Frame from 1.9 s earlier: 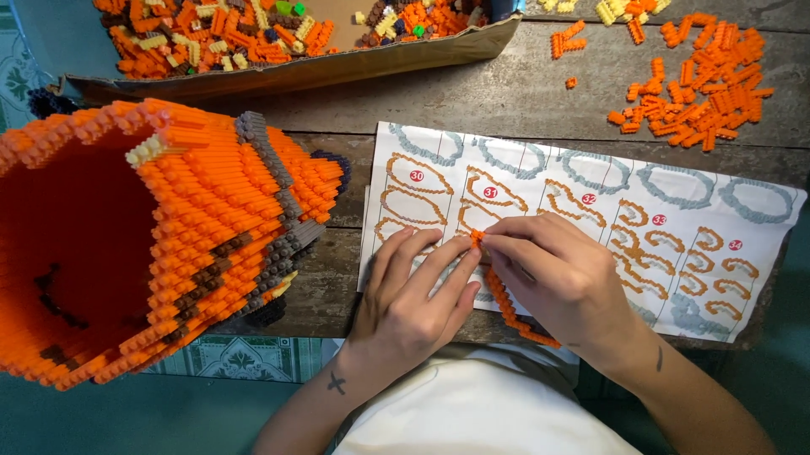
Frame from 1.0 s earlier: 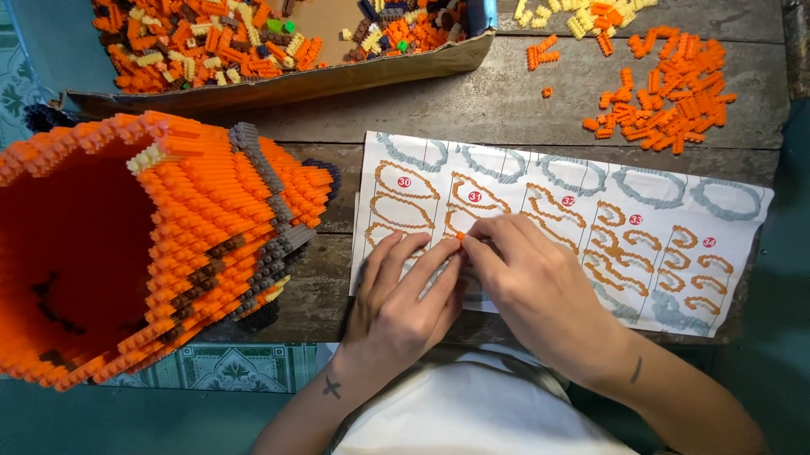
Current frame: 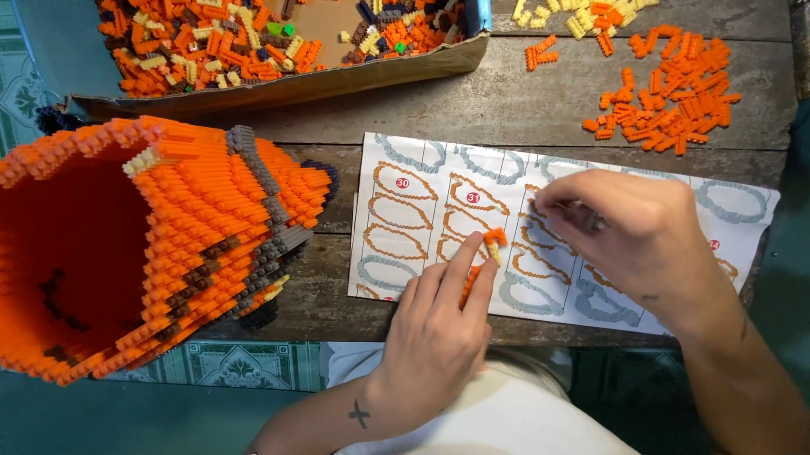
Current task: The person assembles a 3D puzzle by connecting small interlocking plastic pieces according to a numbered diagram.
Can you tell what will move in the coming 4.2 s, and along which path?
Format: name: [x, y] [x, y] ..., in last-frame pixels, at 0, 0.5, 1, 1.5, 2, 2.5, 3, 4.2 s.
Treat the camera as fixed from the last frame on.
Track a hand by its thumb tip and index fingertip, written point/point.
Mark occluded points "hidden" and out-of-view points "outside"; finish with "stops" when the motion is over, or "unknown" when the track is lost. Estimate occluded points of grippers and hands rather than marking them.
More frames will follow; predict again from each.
curved chain of orange blocks: [473, 278] [437, 263] [443, 247] [442, 247] [442, 247] [440, 247] [439, 246] [456, 306]
tiny orange block: [534, 202] hidden hidden hidden [526, 271] [524, 272] [520, 271] hidden
left hand: [473, 317]/[491, 262] [461, 286]/[480, 272] [527, 282]/[515, 277] [522, 279]/[511, 269] [522, 278]/[511, 271] [522, 279]/[512, 269] [520, 279]/[512, 269] [465, 282]/[461, 242]
right hand: [548, 208]/[548, 213] [552, 263]/[545, 248] [552, 268]/[547, 254] [551, 256]/[549, 242] [537, 291]/[537, 278] [532, 288]/[535, 276] [529, 286]/[529, 277] [518, 271]/[507, 249]

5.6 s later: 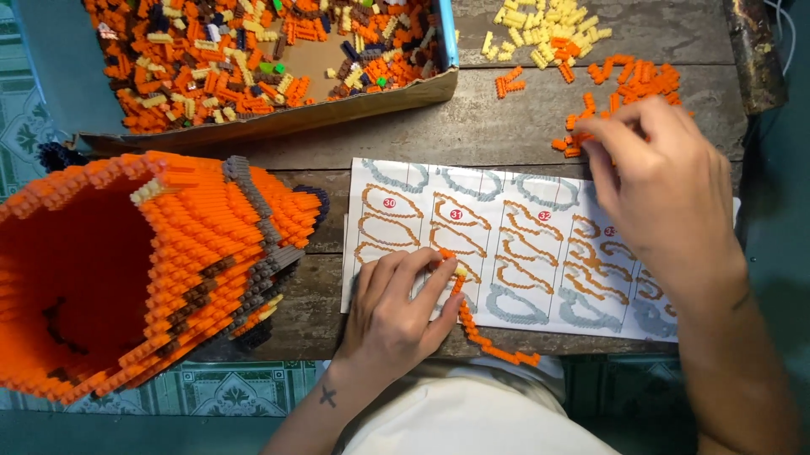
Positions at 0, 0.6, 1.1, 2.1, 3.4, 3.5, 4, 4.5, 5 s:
ridged orange block: [515, 86] [511, 98] [495, 237] [450, 255] [458, 255] [459, 255] [459, 254] [458, 256] hidden
small orange block: hidden hidden hidden hidden [568, 136] [567, 135] [524, 230] [478, 265] [465, 259]
left hand: [458, 289]/[450, 263] [447, 284]/[450, 264] [442, 273]/[447, 262] stops
right hand: [594, 143]/[585, 126] [523, 97]/[539, 100] [510, 253]/[500, 239] [471, 262]/[462, 255] [572, 140]/[572, 129] [573, 138]/[573, 128] [529, 243]/[532, 238] [479, 278]/[483, 267] [472, 269]/[479, 268]

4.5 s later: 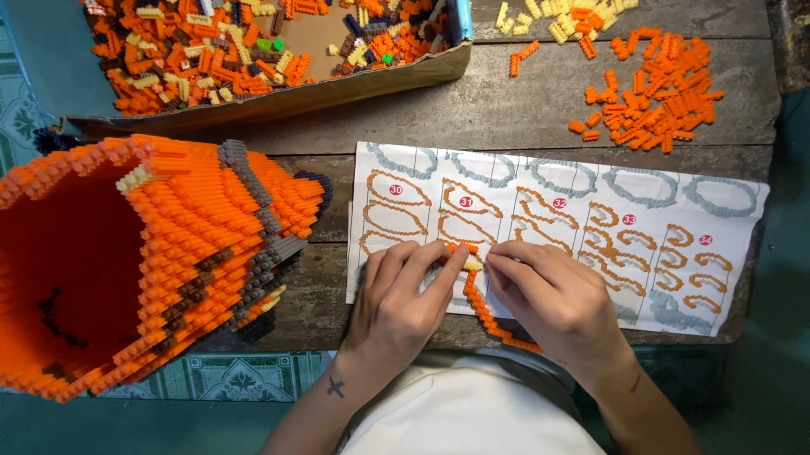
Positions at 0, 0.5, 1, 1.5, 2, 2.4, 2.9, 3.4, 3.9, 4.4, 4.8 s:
ridged orange block: [529, 51] [529, 51] [529, 51] [529, 51] [529, 51] [529, 51] [529, 51] [529, 51] [529, 51] [536, 123] [520, 233]
small orange block: [489, 257] [475, 250] stops
left hand: [449, 262]/[463, 250] [444, 263]/[461, 251] [445, 266]/[460, 252] [448, 263]/[460, 252] [447, 261]/[460, 251] [443, 261]/[459, 249] [444, 263]/[459, 251] [439, 265]/[476, 249] [429, 268]/[477, 247] [446, 264]/[471, 249] [452, 264]/[472, 250]
right hand: [490, 270]/[494, 259] [482, 260]/[490, 260] [484, 259]/[485, 256] [483, 262]/[481, 253] [485, 264]/[485, 258] [485, 264]/[486, 256] [487, 267]/[480, 256] [548, 231]/[527, 215] [568, 84]/[563, 62] [550, 125]/[554, 129] [528, 238]/[528, 229]

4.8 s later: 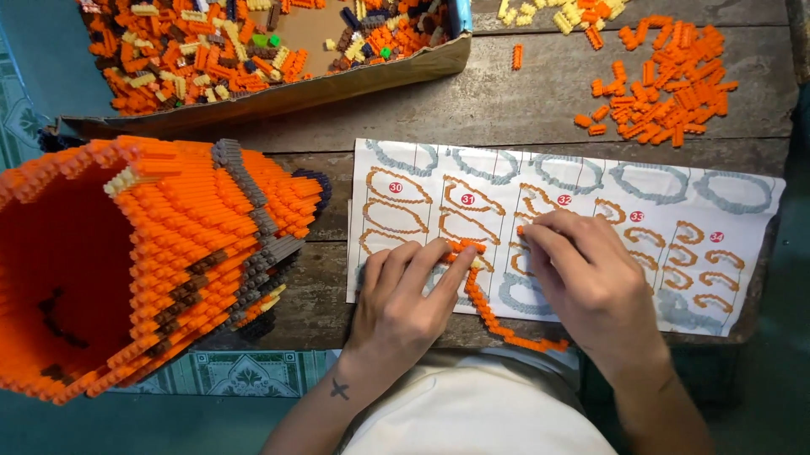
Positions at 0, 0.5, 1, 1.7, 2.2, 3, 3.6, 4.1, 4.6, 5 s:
ridged orange block: [523, 231] [487, 242] [483, 243] [482, 243] [482, 243] [483, 243] [488, 245] stops
ridged orange block: [516, 57] [516, 57] [516, 57] [516, 57] [516, 57] [516, 57] [516, 57] [518, 61] [528, 230] [525, 234]
right hand: [531, 237]/[532, 227] [499, 251]/[497, 243] [495, 248]/[495, 245] [496, 247]/[494, 243] [497, 247]/[494, 244] [497, 252]/[489, 245] [535, 186]/[537, 177] [528, 66]/[534, 61] [535, 246]/[530, 221] [532, 247]/[534, 230]

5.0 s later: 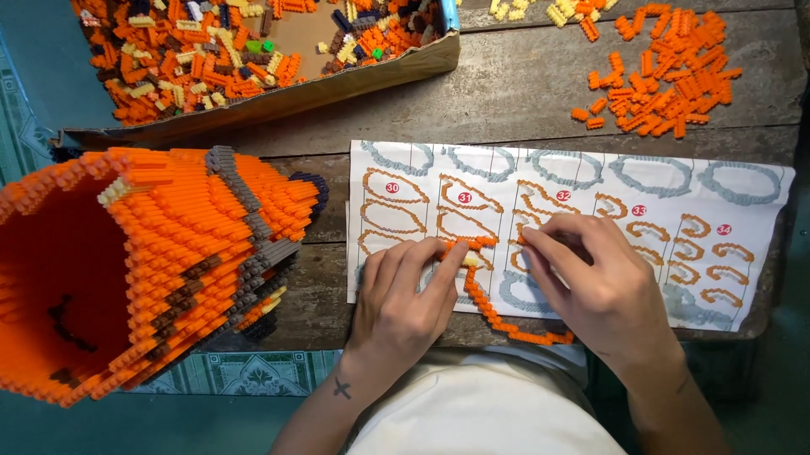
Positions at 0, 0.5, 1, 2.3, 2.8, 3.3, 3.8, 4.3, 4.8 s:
ridged orange block: [521, 233] [503, 245] [496, 243] [496, 247] stops
ridged orange block: [616, 62] [616, 62] [616, 62] [616, 62] [611, 62] [531, 230] [508, 252] stops
left hand: [443, 263]/[465, 243] [464, 272]/[478, 251] [468, 273]/[481, 254] [457, 272]/[479, 259] [454, 266]/[472, 258] [456, 269]/[474, 256] [467, 280]/[487, 253] stops
right hand: [530, 245]/[531, 228] [515, 260]/[509, 248] [507, 255]/[505, 246] [638, 74]/[639, 64] [627, 62]/[621, 54] [541, 247]/[538, 234] [516, 263]/[511, 251] stops

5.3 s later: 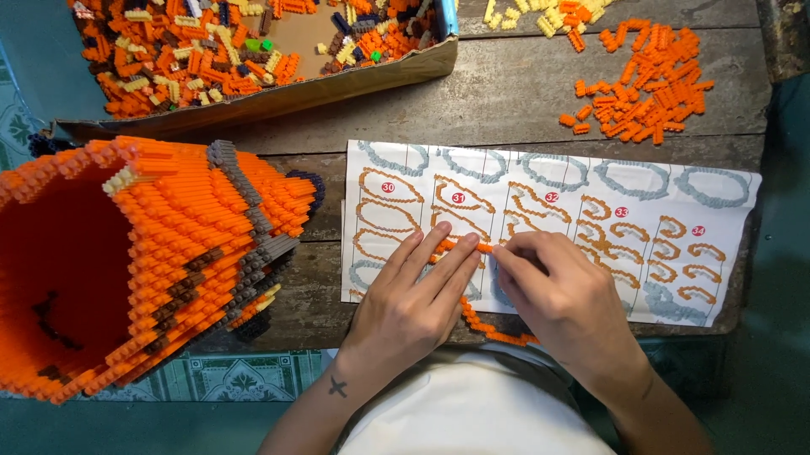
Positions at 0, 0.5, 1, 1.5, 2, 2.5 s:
curved chain of orange blocks: [466, 307] [474, 303] [446, 299] stops
small orange block: [605, 131] [601, 131] [533, 227] [526, 243] [529, 250] [519, 253]
left hand: [461, 279]/[480, 252] [473, 286]/[477, 255] [447, 283]/[470, 249] [443, 285]/[473, 240] [441, 286]/[471, 238] [451, 283]/[473, 249]
right hand: [504, 263]/[498, 254] [605, 130]/[621, 122] [536, 246]/[535, 230] [524, 256]/[527, 244] [521, 258]/[529, 252] [513, 262]/[521, 263]

